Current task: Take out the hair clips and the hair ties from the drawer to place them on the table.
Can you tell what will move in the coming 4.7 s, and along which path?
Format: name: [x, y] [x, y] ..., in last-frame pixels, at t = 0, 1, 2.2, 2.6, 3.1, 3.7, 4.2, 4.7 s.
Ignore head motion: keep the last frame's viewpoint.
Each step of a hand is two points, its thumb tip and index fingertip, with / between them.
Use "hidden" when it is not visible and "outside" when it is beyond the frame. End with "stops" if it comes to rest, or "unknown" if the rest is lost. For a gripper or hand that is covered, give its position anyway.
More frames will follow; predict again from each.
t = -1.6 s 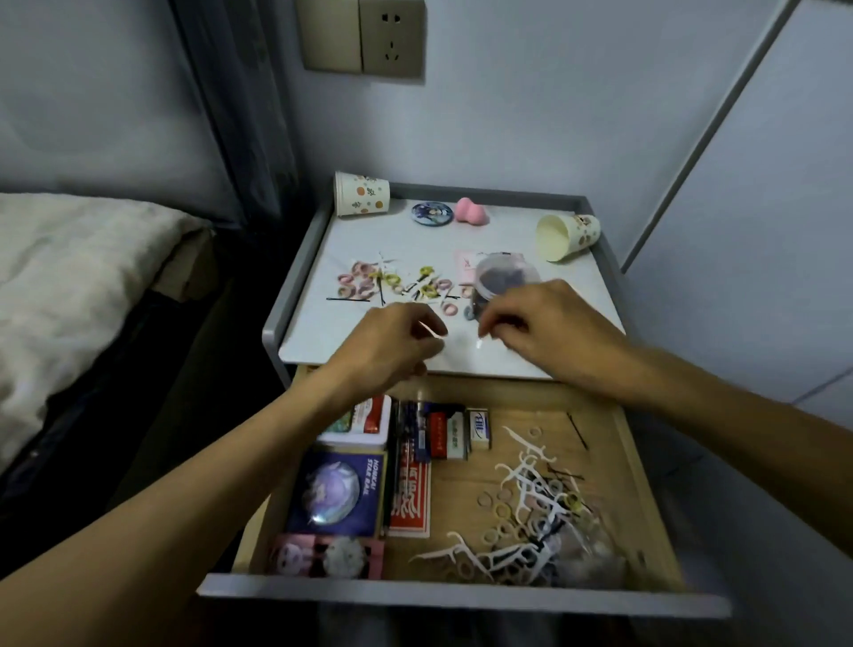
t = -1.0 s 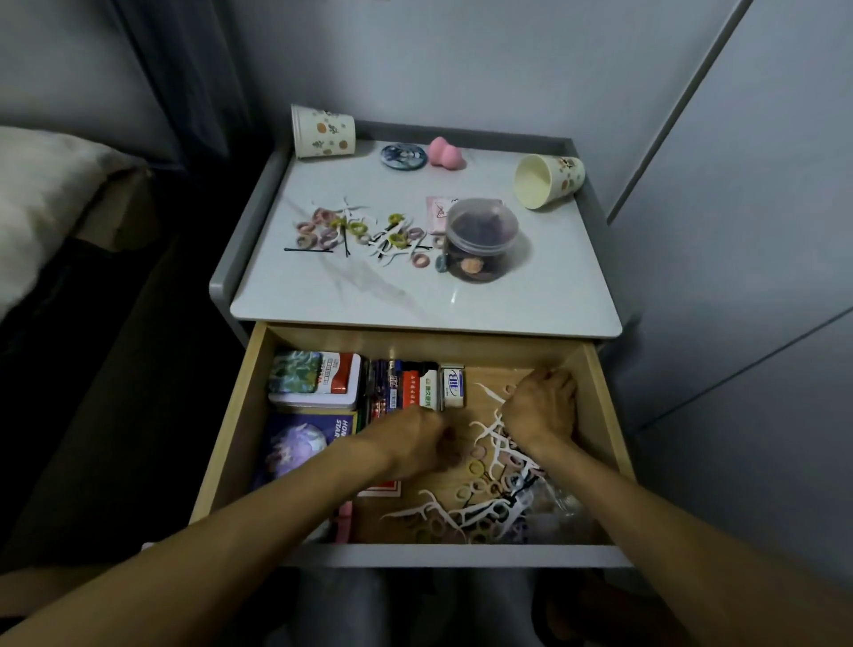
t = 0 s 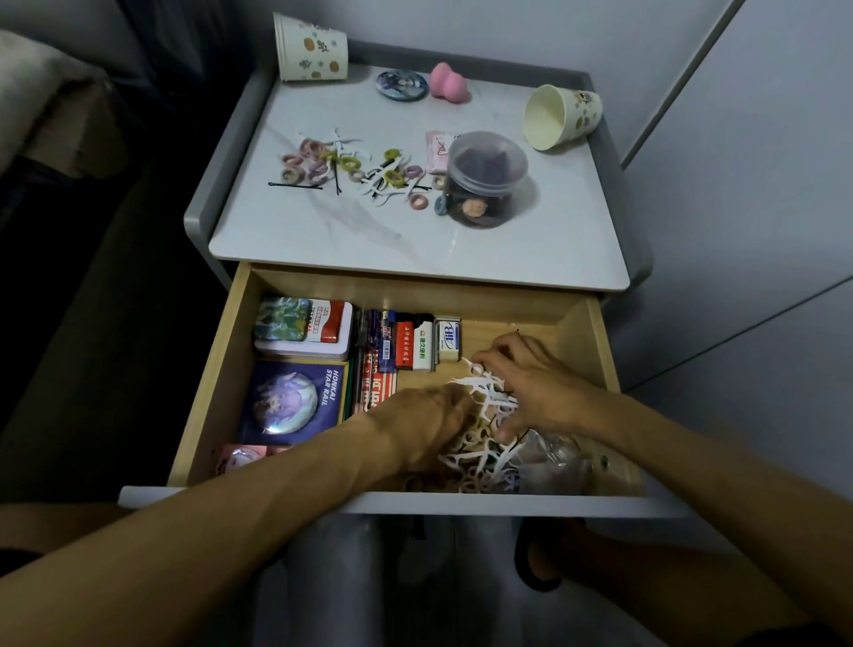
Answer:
bunch of white picks and hair ties: [472, 451] [480, 438] [462, 406] [460, 317] [313, 178] [293, 172] [283, 182] [283, 182]
bunch of bobby pins, picks and hair ties: [493, 398] [490, 390] [522, 354] [528, 275] [387, 178] [378, 196] [379, 204] [379, 204]
left hand: [458, 455]/[479, 399] [468, 447]/[489, 427] [454, 413]/[474, 392] [451, 327]/[468, 308] [308, 192]/[303, 176] [276, 169]/[279, 140] [381, 239]/[391, 215] [412, 453]/[422, 426]
right hand: [498, 442]/[472, 357] [516, 387]/[482, 367] [553, 366]/[531, 362] [535, 299]/[525, 286] [418, 205]/[411, 207] [390, 196]/[375, 173] [468, 324]/[471, 326] [511, 352]/[510, 351]

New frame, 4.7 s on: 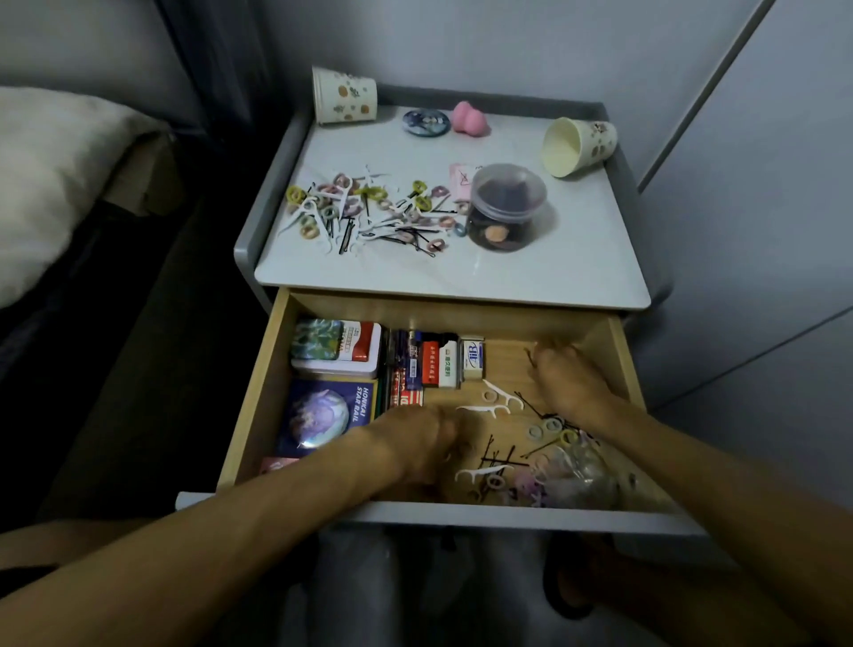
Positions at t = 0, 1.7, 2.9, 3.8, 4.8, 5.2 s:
clear plastic bag: [581, 476] [549, 440] [543, 436] [530, 431] [574, 373] [544, 307]
bunch of pink and blue charms and clips: [526, 483] [526, 483] [518, 477] [513, 474] [486, 377] [470, 341]
left hand: [440, 470]/[449, 443] [506, 452]/[521, 440] [508, 446]/[508, 441] [488, 433]/[483, 449] [489, 370]/[479, 379] [470, 323]/[477, 307]
right hand: [534, 371]/[534, 370] [548, 469]/[520, 419] [552, 445]/[551, 430] [544, 437]/[542, 434] [579, 400]/[578, 382] [542, 334]/[549, 320]

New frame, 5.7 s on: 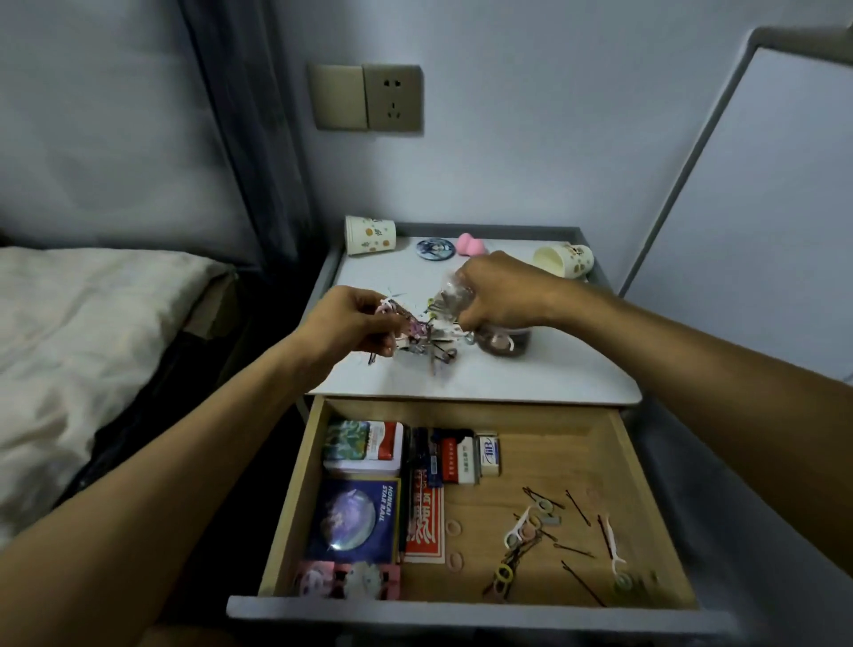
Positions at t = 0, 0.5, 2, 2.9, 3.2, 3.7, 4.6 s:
clear plastic bag: [454, 296] [477, 305] [562, 316] [560, 302] [564, 310] [570, 315] [570, 315]
bunch of pink and blue charms and clips: [407, 331] [404, 330] [431, 328] [427, 333] [416, 345] stops
bunch of bobby pins with white pick: hidden hidden hidden hidden hidden [610, 544] [575, 555]
left hand: [399, 324]/[400, 328] [388, 313]/[383, 313] [442, 281]/[436, 293] [426, 287]/[412, 282] [442, 291]/[432, 281] [477, 510]/[489, 487] [467, 531]/[478, 519]
right hand: [465, 324]/[479, 315] [478, 337]/[490, 327] [546, 315]/[560, 319] [565, 292]/[569, 288] [574, 303]/[590, 297] [597, 501]/[579, 476] [595, 572]/[547, 515]

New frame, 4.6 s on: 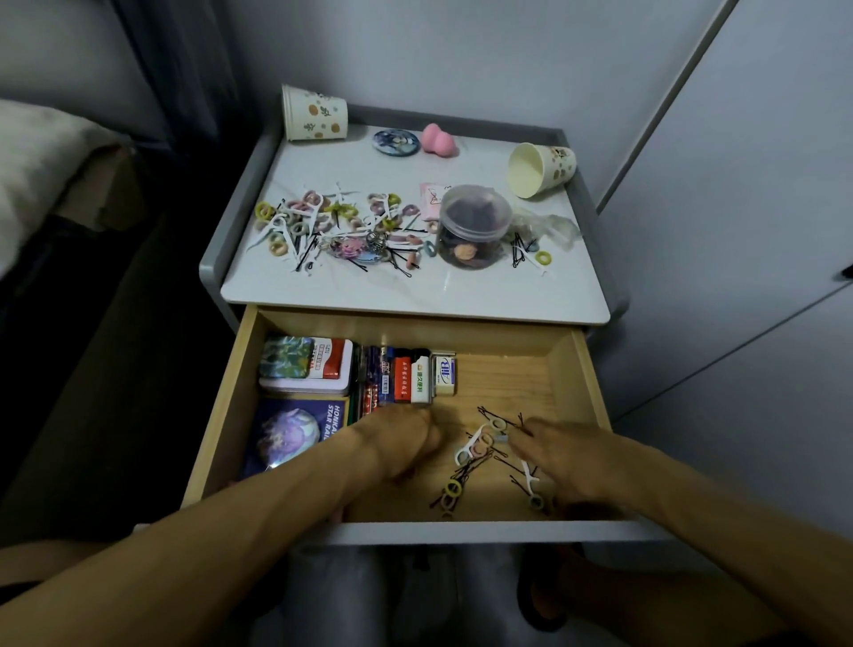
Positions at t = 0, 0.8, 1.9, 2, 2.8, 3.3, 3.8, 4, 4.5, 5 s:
bunch of hair ties and bobby pins: [464, 464] [476, 451] [478, 442] [478, 442] [461, 433] [452, 438] [445, 412] [393, 339] [279, 240] [282, 232]
bunch of bobby pins with white pick: [528, 474] [503, 460] [495, 442] [495, 443] [479, 431] [486, 433] [501, 400] [465, 343] [355, 198] [344, 195]
left hand: [419, 452]/[432, 440] [469, 500]/[490, 426] [470, 462]/[476, 447] [469, 459]/[473, 451] [453, 444]/[463, 442] [443, 443]/[450, 444] [436, 422]/[447, 422] [389, 355]/[393, 349] [275, 240]/[275, 251] [275, 236]/[266, 226]
right hand: [545, 488]/[502, 436] [530, 488]/[495, 437] [493, 455]/[480, 415] [496, 480]/[483, 418] [507, 437]/[484, 417] [522, 439]/[483, 409] [538, 419]/[502, 398] [502, 370]/[483, 357] [375, 197]/[364, 191] [374, 181]/[356, 170]

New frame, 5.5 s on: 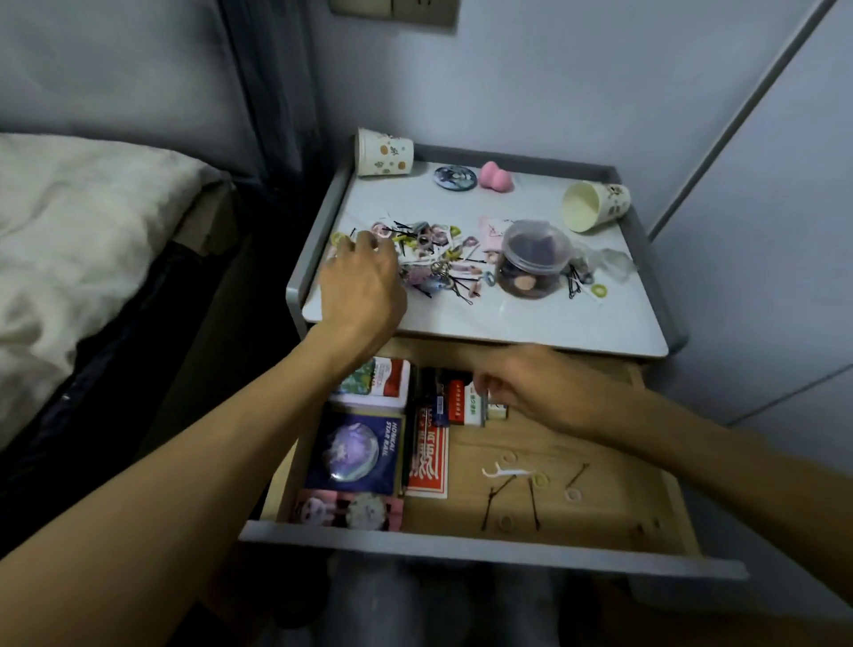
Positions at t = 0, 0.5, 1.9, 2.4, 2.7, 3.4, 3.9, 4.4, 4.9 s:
white pick with hair ties and pins: [504, 475] [507, 473] [511, 475] [514, 473] [518, 471] [507, 459] [514, 465] [512, 475] [515, 506]
small bunch of hair ties and pins: [573, 490] [568, 483] [567, 474] [567, 472] [549, 479] [532, 496] [537, 499] [539, 483] [543, 485]
left hand: [387, 284]/[386, 255] [497, 484]/[487, 470] [496, 473]/[499, 467] [508, 461]/[512, 461] [510, 461]/[516, 461] [517, 461]/[519, 444] [515, 455]/[511, 463] [514, 479]/[510, 475] [527, 511]/[526, 491]
right hand: [501, 406]/[487, 392] [572, 498]/[567, 479] [578, 469]/[578, 473] [577, 469]/[573, 472] [556, 484]/[551, 483] [540, 507]/[518, 488] [540, 499]/[540, 504] [561, 480]/[559, 485] [556, 487]/[547, 483]

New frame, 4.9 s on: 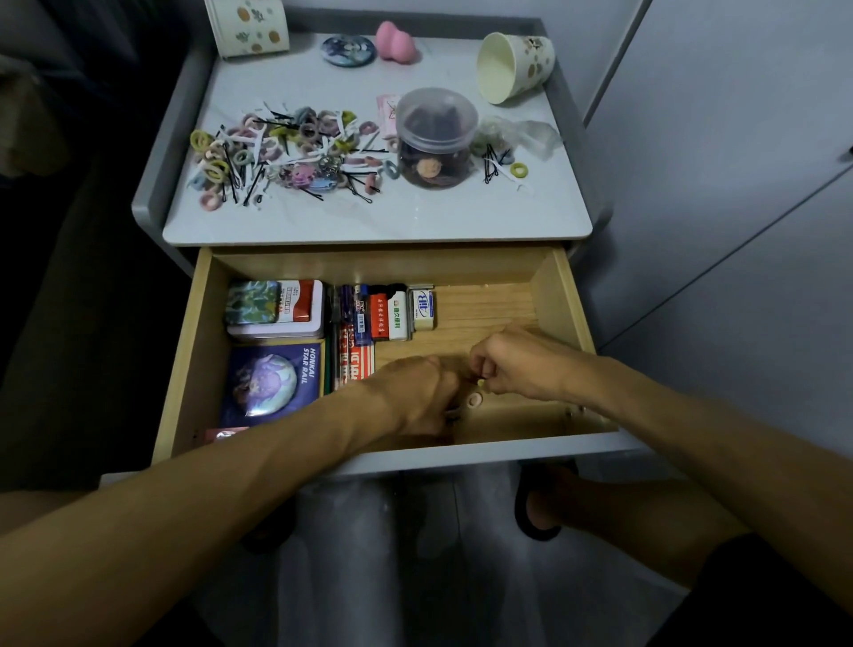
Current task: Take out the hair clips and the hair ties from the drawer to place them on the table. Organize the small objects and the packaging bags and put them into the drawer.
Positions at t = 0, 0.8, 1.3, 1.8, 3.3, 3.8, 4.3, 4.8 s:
pink tissue packet: [389, 113] [389, 113] [389, 113] [389, 113] [389, 113] [389, 113] [404, 56] [297, 43]
white pick with hair ties and pins: [450, 411] [428, 411] [441, 405] [428, 347] [323, 147] hidden hidden hidden
small bunch of hair ties and pins: [478, 387] [469, 367] [470, 375] [461, 324] [458, 192] [473, 193] stops
left hand: [454, 413]/[456, 395] [435, 398]/[435, 395] [443, 395]/[447, 392] [424, 341]/[425, 346] [299, 135]/[315, 132] [311, 78]/[321, 75] [337, 67]/[315, 61] [278, 44]/[248, 15]
right hand: [484, 386]/[474, 383] [468, 379]/[469, 377] [471, 387]/[475, 386] [463, 334]/[461, 328] [423, 130]/[428, 135] [418, 98]/[417, 77] [390, 48]/[389, 23] [386, 35]/[388, 9]

